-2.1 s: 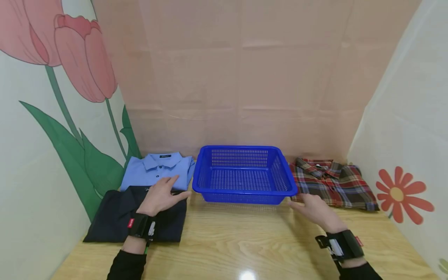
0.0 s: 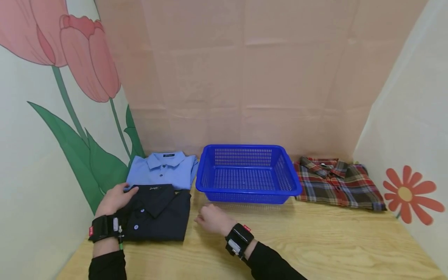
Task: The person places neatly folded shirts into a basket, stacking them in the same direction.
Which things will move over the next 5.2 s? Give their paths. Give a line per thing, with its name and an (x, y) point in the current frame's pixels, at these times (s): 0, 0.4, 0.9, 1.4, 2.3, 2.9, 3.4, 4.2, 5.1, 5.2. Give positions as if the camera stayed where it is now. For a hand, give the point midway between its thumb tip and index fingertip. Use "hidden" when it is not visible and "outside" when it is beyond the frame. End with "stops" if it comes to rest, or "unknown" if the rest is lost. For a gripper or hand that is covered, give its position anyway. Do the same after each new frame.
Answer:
black folded polo shirt: (144, 212) (144, 212) (147, 212) (148, 212) (152, 207) (157, 191) (162, 184) (178, 176) (204, 171) (208, 171)
left hand: (144, 186) (138, 189) (134, 194) (131, 197) (136, 199) (149, 184) (152, 184) (161, 171) (185, 167) (191, 167)
right hand: (211, 221) (204, 219) (193, 211) (185, 213) (185, 203) (190, 185) (197, 178) (216, 165) (240, 159) (243, 158)

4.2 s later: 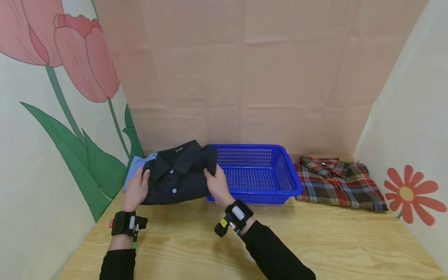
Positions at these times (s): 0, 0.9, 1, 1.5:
black folded polo shirt: (177, 176) (203, 171) (206, 171) (220, 170)
left hand: (159, 171) (184, 167) (190, 167) (200, 165)
right hand: (215, 165) (239, 159) (242, 158) (257, 160)

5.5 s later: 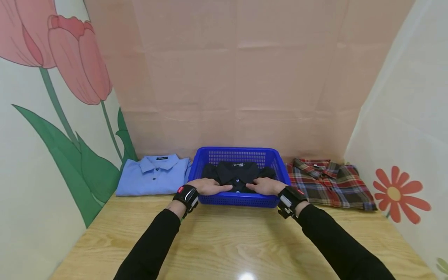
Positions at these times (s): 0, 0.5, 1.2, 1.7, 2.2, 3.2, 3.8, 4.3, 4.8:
left hand: (237, 187) (236, 187) (236, 179) (228, 171) (212, 172) (175, 187) (176, 187) (174, 191) (176, 199)
right hand: (261, 184) (265, 184) (262, 179) (241, 177) (223, 184) (201, 209) (196, 208) (195, 207) (192, 202)

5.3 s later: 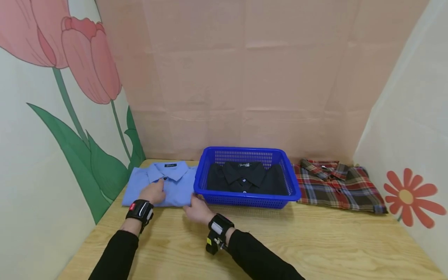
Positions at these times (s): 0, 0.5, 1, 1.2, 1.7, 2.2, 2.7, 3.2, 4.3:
light blue folded polo shirt: (162, 185) (163, 186) (164, 185) (165, 187) (167, 189) (168, 186) (165, 180) (162, 172) (181, 161)
left hand: (175, 188) (156, 188) (152, 186) (152, 188) (159, 190) (164, 185) (161, 181) (157, 175) (174, 162)
right hand: (199, 201) (204, 197) (203, 197) (204, 199) (201, 193) (195, 189) (188, 183) (184, 177) (212, 162)

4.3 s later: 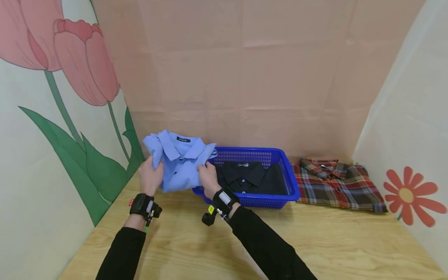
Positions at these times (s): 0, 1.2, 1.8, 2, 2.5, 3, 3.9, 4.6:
light blue folded polo shirt: (179, 162) (197, 157) (213, 159) (219, 160) (233, 165) (240, 168) (243, 174) (243, 175)
left hand: (172, 163) (188, 155) (203, 154) (208, 155) (221, 159) (229, 164) (231, 171) (241, 175)
right hand: (210, 162) (229, 156) (246, 157) (253, 159) (268, 162) (280, 168) (282, 174) (271, 175)

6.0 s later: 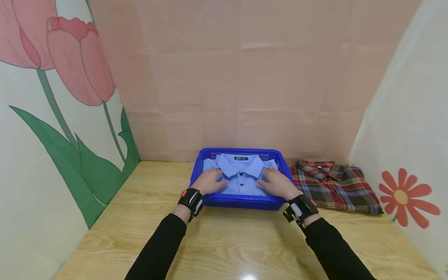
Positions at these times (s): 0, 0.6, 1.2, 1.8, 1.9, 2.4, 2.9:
left hand: (238, 177) (256, 175) (276, 182) (299, 190) (305, 193) (320, 209) (322, 228)
right hand: (272, 175) (296, 169) (324, 172) (348, 185) (358, 188) (376, 198) (378, 204)

